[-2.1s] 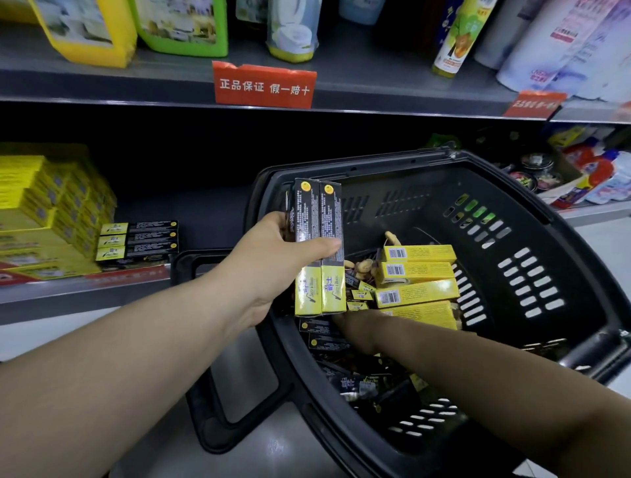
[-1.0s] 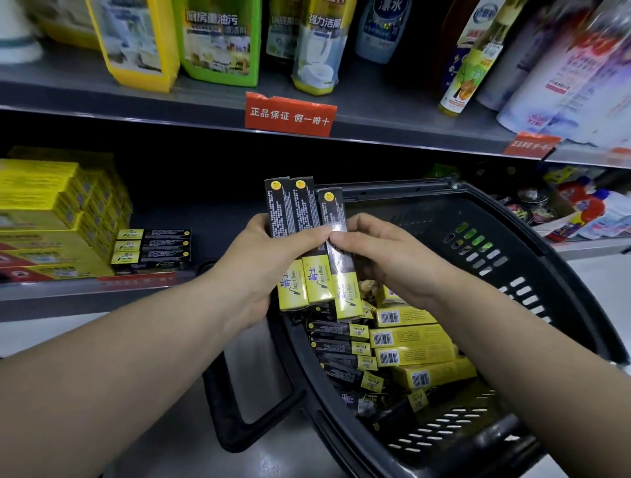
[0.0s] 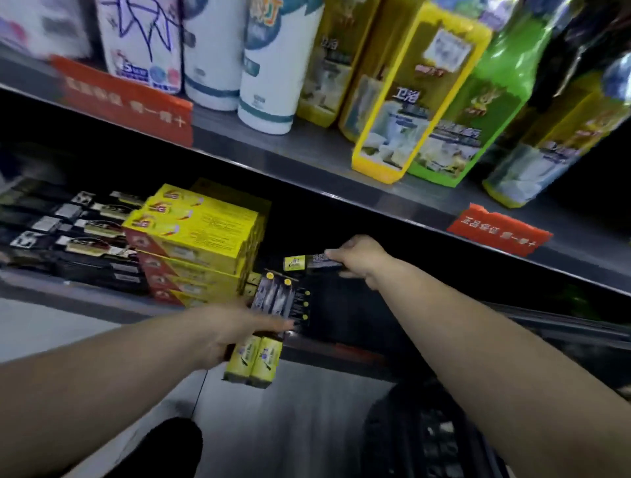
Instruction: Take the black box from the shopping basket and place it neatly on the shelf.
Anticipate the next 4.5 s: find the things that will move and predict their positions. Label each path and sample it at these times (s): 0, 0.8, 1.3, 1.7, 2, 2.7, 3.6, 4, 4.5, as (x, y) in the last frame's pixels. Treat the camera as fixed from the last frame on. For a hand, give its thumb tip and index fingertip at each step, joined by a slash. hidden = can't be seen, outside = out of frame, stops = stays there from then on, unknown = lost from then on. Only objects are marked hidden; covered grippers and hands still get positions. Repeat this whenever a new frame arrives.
black and yellow slim box: (252, 327) (262, 315) (258, 317) (264, 314) (273, 313) (298, 247) (287, 258) stops
black and yellow slim box: (274, 331) (282, 315) (310, 273) (285, 265) stops
black and yellow slim box: (314, 262) (278, 271) stops
left hand: (300, 329)/(278, 321) (286, 311)/(284, 304) (281, 289)/(280, 302) (288, 299)/(264, 296) (289, 300)/(277, 301) (293, 322)/(292, 287) (325, 306)/(334, 290) (558, 450)/(555, 422) outside
right hand: (323, 252)/(334, 256) (296, 287)/(279, 261) (321, 282)/(325, 263) (304, 275)/(300, 269) (309, 296)/(286, 256) (316, 256)/(311, 240) (340, 276)/(329, 261) (547, 412)/(522, 392) outside

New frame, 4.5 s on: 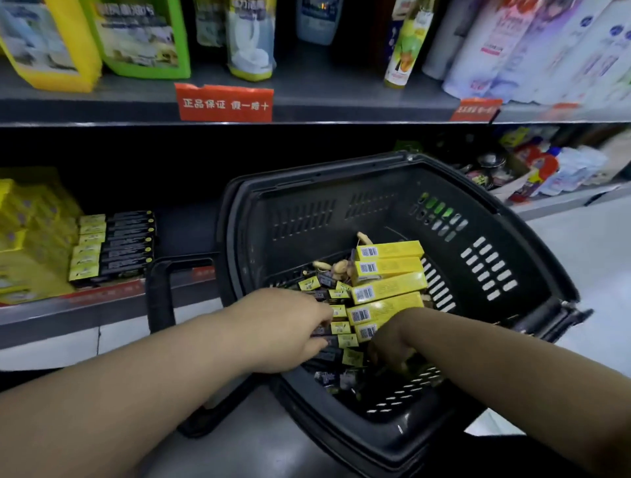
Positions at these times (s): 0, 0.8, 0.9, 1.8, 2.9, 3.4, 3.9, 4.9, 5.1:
black and yellow slim box: hidden (353, 303) (336, 283) (305, 257) (309, 253) (297, 253) (294, 252) (67, 249) (41, 282)
black and yellow slim box: hidden hidden hidden (338, 285) (331, 244) (318, 247) (316, 246) (98, 248) (68, 278)
black and yellow slim box: hidden hidden hidden hidden hidden hidden (340, 338) (137, 201) (130, 209)
left hand: (335, 334)/(333, 316) (337, 268)/(318, 277) (334, 248)/(309, 261) (317, 229)/(304, 230) (332, 242)/(326, 234) (324, 250)/(302, 227) (329, 248)/(304, 225) (99, 245)/(108, 234) (72, 273)/(78, 275)
right hand: (395, 372)/(377, 356) (352, 320)/(346, 320) (337, 298)/(328, 299) (326, 261)/(312, 266) (324, 223)/(301, 228) unknown

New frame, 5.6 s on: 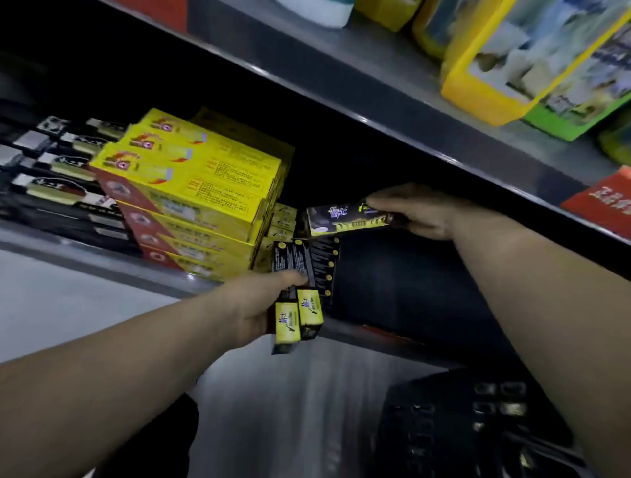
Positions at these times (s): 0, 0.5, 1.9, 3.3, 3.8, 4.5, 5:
black and yellow slim box: (285, 294) (283, 294) (272, 342) (293, 285) (298, 272) stops
black and yellow slim box: (306, 287) (304, 283) (295, 267) (304, 261) stops
black and yellow slim box: (350, 217) (308, 208) stops
left hand: (309, 284)/(307, 292) (307, 281)/(300, 275) (299, 309)/(299, 319) (294, 305)/(294, 277) (538, 419)/(545, 397) outside outside
right hand: (364, 203)/(360, 206) (321, 213)/(320, 200) (314, 303)/(316, 257) (324, 301)/(310, 246) (551, 408)/(569, 389) outside/(496, 450) outside

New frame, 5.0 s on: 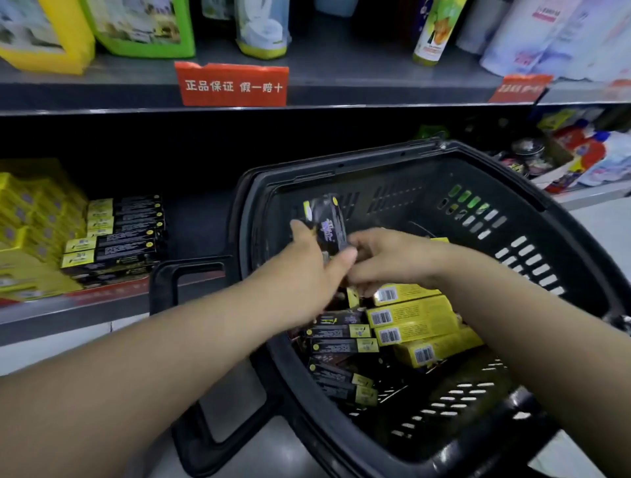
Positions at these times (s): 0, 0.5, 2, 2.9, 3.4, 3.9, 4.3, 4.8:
black and yellow slim box: (330, 241) (319, 255) (311, 246) (261, 206) (50, 228) (47, 277) (102, 281) (95, 259)
black and yellow slim box: hidden hidden (338, 254) (295, 212) (78, 241) (69, 284) (119, 279) (114, 255)
black and yellow slim box: hidden hidden hidden (330, 209) (156, 215) (134, 200) (130, 221) (111, 218)
left hand: (354, 244)/(312, 222) (336, 244)/(326, 231) (336, 239)/(325, 230) (291, 187)/(294, 188) (82, 215)/(87, 222) (71, 259)/(83, 264) (119, 263)/(108, 264) (102, 243)/(116, 246)
right hand: (334, 283)/(342, 273) (355, 347)/(334, 322) (360, 354)/(351, 334) (303, 179)/(317, 213) (122, 181)/(143, 163) (117, 175)/(142, 177) (138, 220)/(136, 210) (136, 221)/(111, 203)

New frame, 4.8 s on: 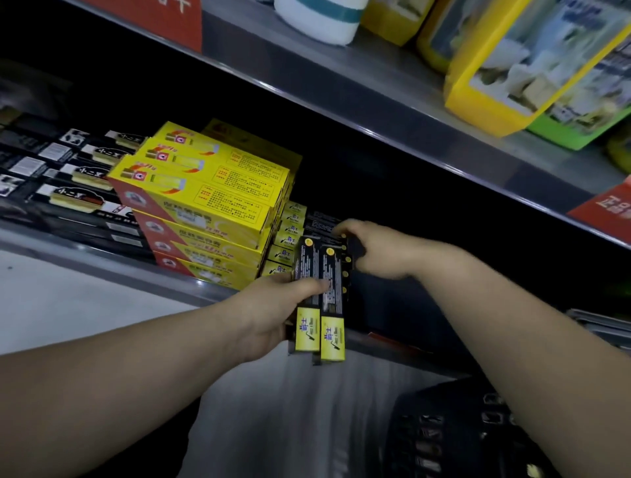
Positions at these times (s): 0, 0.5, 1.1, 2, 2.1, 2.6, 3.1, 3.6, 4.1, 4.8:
black and yellow slim box: (308, 294) (291, 292) (304, 290) (342, 215) (327, 220) (320, 224) stops
black and yellow slim box: (332, 303) (365, 253) (317, 226) (316, 239) stops
black and yellow slim box: hidden hidden hidden hidden hidden hidden hidden hidden (607, 472) outside
left hand: (332, 286)/(324, 283) (321, 264)/(317, 282) (326, 275)/(307, 262) (322, 311)/(321, 270) (321, 318)/(320, 277) (322, 312)/(323, 273) outside outside outside outside/(624, 413)
right hand: (349, 263)/(327, 227) (370, 225)/(375, 235) (324, 244)/(325, 237) (363, 225)/(358, 208) (350, 225)/(344, 209) (357, 248)/(347, 221) outside outside/(545, 461) outside (521, 452)/(517, 410)

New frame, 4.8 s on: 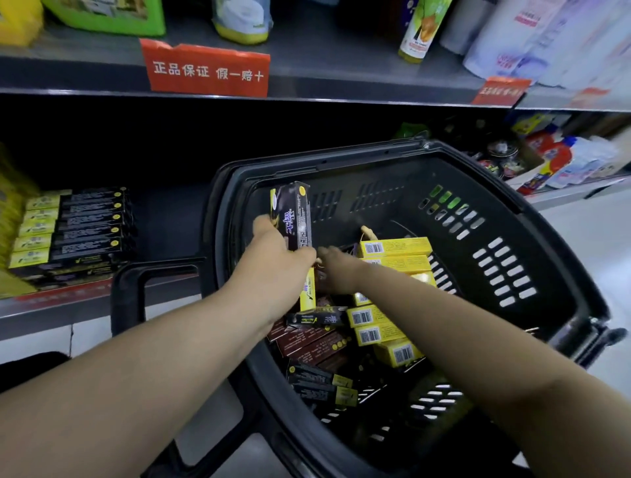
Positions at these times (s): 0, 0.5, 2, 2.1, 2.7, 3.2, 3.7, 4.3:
black and yellow slim box: (301, 246) (300, 249) (287, 240) (287, 237) (263, 209) outside outside (46, 250)
black and yellow slim box: hidden hidden (313, 245) (313, 240) (294, 210) (33, 236) (21, 274) (70, 241)
black and yellow slim box: hidden hidden (328, 335) (336, 297) (334, 221) (82, 172) (101, 168) (85, 191)
left hand: (309, 242)/(280, 215) (309, 238)/(299, 223) (321, 240)/(286, 214) (322, 236)/(286, 211) (300, 195)/(282, 182) (37, 231)/(47, 217) (17, 255)/(32, 262) (65, 232)/(76, 235)
right hand: (316, 284)/(315, 258) (319, 284)/(331, 282) (314, 338)/(315, 335) (326, 281)/(316, 280) (320, 203)/(300, 181) (36, 137)/(129, 149) (105, 169)/(124, 154) (106, 190)/(100, 182)

